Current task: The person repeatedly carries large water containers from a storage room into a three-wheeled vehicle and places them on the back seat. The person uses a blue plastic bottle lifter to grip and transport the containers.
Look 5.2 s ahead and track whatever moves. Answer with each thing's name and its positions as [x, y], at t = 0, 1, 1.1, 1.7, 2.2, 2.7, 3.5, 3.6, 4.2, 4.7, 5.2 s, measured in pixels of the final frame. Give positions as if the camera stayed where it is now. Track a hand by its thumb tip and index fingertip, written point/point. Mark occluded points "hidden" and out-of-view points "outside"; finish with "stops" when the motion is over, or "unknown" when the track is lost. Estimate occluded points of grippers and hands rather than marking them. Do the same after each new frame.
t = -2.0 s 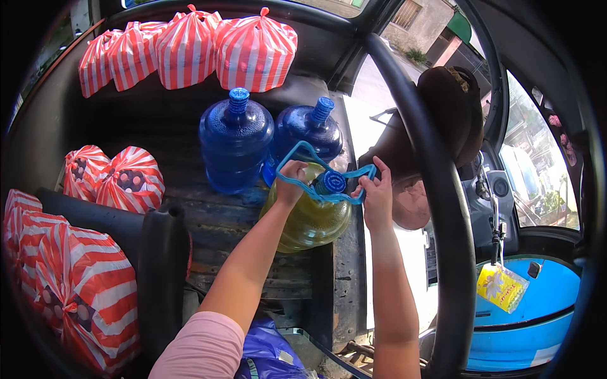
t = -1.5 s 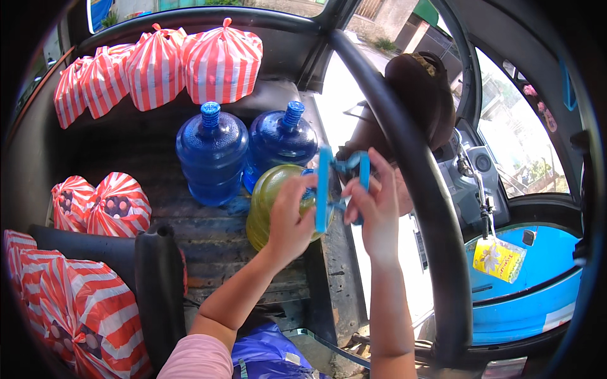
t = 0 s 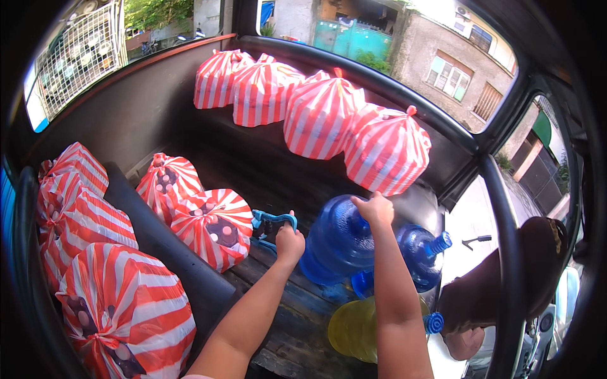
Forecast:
blue plastic bottle lifter: [270, 227] [234, 217] [238, 216] [272, 221] [267, 220] [244, 221] [248, 224] [243, 224] [227, 196] [249, 184] [230, 157]
blue water jug: [341, 239] [305, 240] [306, 237] [324, 217] [331, 216] [301, 233] [290, 205] [290, 205] [281, 194] [288, 192] [284, 186]
left hand: [295, 230]/[287, 209] [260, 217]/[248, 193] [268, 218]/[257, 193] [302, 233]/[293, 210] [299, 227]/[285, 202] [272, 222]/[258, 200] [276, 225]/[265, 207] [273, 223]/[261, 208] [252, 189]/[249, 190] [276, 183]/[271, 182] [254, 165]/[252, 165]
right hand: [358, 202]/[378, 196] [286, 260]/[284, 253] [298, 239]/[299, 233] [340, 170]/[348, 170] [336, 184]/[352, 182] [292, 237]/[295, 219] [286, 201]/[306, 177] [289, 222]/[309, 187] [271, 198]/[294, 170] [296, 190]/[314, 174] [277, 214]/[275, 182]

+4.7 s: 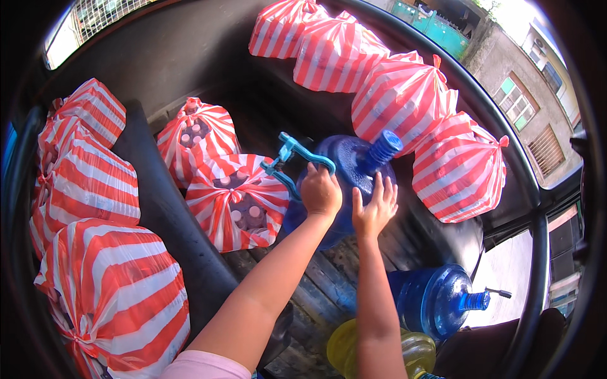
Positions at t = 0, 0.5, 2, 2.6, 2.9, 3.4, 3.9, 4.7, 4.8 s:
blue plastic bottle lifter: [296, 163] [280, 122] [309, 206] [310, 209] [320, 218] [315, 218] [311, 215] [317, 219] [319, 218]
blue water jug: [427, 300] [427, 300] [427, 300] [425, 298] [422, 300] [419, 294] [400, 277] [402, 265] [401, 264]
left hand: [330, 172]/[325, 168] [308, 139]/[305, 138] [334, 216]/[327, 210] [334, 218]/[328, 213] [343, 224]/[336, 220] [339, 222]/[333, 217] [334, 221]/[329, 216] [341, 227]/[336, 222] [342, 228]/[336, 223]
right hand: [354, 188]/[380, 175] [321, 208]/[330, 172] [378, 231]/[399, 202] [479, 282]/[486, 288] [475, 288]/[481, 292] [454, 282]/[463, 279] [429, 312]/[438, 304] [462, 267]/[467, 268] [459, 261]/[464, 266]

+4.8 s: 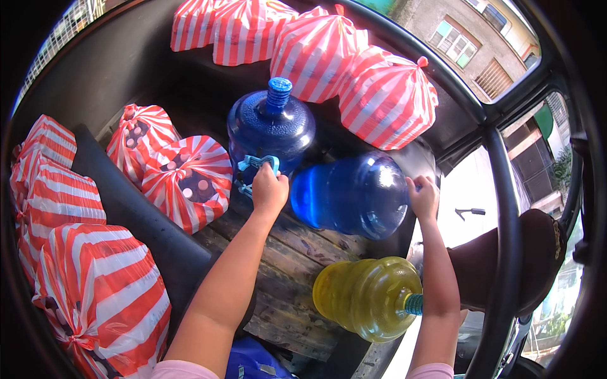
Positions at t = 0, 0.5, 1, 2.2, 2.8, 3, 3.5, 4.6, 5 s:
blue plastic bottle lifter: [256, 171] [252, 166] [253, 153] [362, 256] [370, 249] [384, 211] [373, 226] [374, 209] outside
blue water jug: [351, 196] [330, 178] [340, 181] stops
yellow water jug: [367, 298] [367, 298] [367, 298] [386, 251] [393, 252] [395, 245] [398, 235] [394, 228] [394, 228]
left hand: [279, 173]/[273, 171] [277, 171]/[271, 166] [273, 164]/[269, 154] [393, 280]/[385, 248] [385, 283]/[395, 251] [379, 244]/[397, 225] [383, 256]/[393, 222] [376, 240]/[379, 213] outside
right hand: [408, 179]/[415, 183] [358, 131]/[365, 134] [398, 270]/[410, 249] [430, 221]/[426, 221] [438, 230]/[437, 233] [439, 222]/[438, 226] [439, 199]/[437, 202] [302, 343]/[315, 329] outside

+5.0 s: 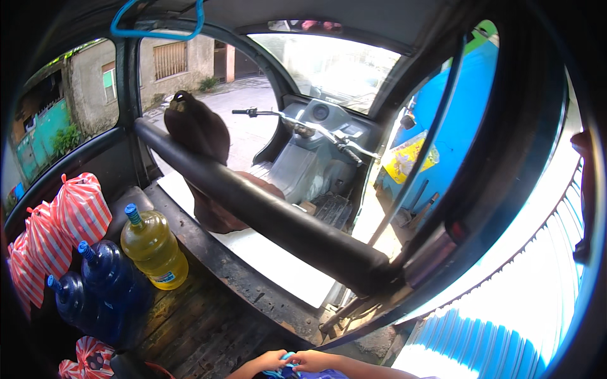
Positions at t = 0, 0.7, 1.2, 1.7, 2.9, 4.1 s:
blue plastic bottle lifter: [286, 362] [391, 316] [415, 242] [447, 218] [510, 252] [522, 351]
left hand: [290, 360]/[286, 359] [395, 313]/[395, 311] [417, 240]/[418, 239] [448, 217]/[448, 217] [511, 250]/[510, 255] [525, 346]/[523, 350]
right hand: [293, 370]/[285, 364] [414, 329]/[410, 323] [439, 260]/[438, 256] [454, 220]/[453, 220] [501, 263]/[500, 268] [521, 348]/[519, 352]

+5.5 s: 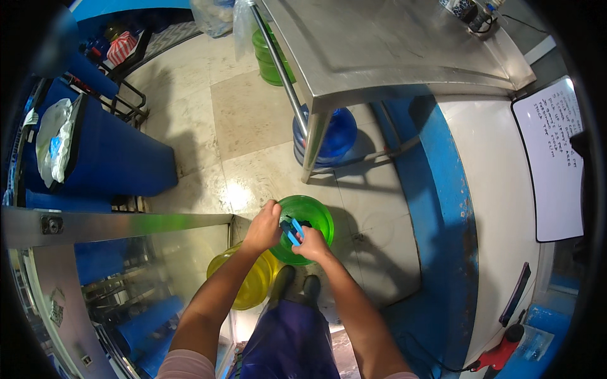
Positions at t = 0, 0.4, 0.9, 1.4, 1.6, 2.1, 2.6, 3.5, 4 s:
blue plastic bottle lifter: [292, 230] [302, 238] [308, 278] [335, 373] outside outside hidden hidden hidden
green water jug: [302, 228] [306, 234] [316, 262] [366, 373] outside outside outside outside [518, 343]
left hand: [281, 228]/[282, 217] [288, 247]/[291, 239] [302, 298]/[297, 291] outside/[312, 374] outside outside outside outside [503, 351]/[503, 349]
right hand: [292, 248]/[299, 238] [288, 253]/[293, 251] [296, 298]/[300, 292] outside/[315, 377] outside outside outside outside [501, 351]/[498, 351]

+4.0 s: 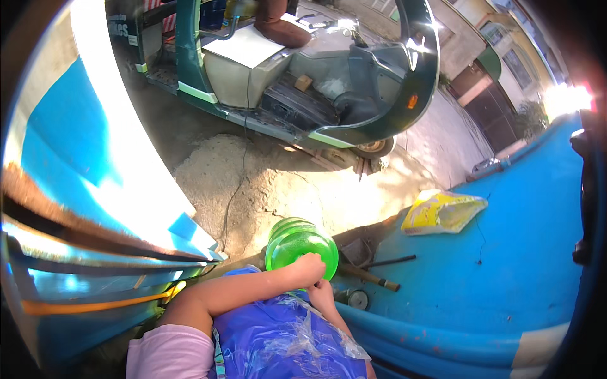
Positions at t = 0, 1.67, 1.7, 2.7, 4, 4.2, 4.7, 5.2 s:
blue plastic bottle lifter: hidden hidden hidden [166, 36] [145, 33] [151, 24] [187, 4] [207, 4]
green water jug: [301, 250] [156, 78] [153, 76] [164, 34] [154, 27] [159, 18] [176, 9] [188, 14]
left hand: [310, 277]/[311, 274] [167, 73]/[167, 73] [164, 71]/[164, 72] [163, 36]/[165, 35] [134, 37]/[139, 35] [139, 30]/[144, 27] [173, 12]/[176, 3] [195, 14]/[198, 10]
right hand: [303, 280]/[307, 282] [166, 79]/[171, 82] [163, 78]/[168, 81] [162, 37]/[166, 38] [138, 37]/[139, 37] [145, 29]/[146, 29] [191, 2]/[193, 1] [212, 0]/[214, 0]

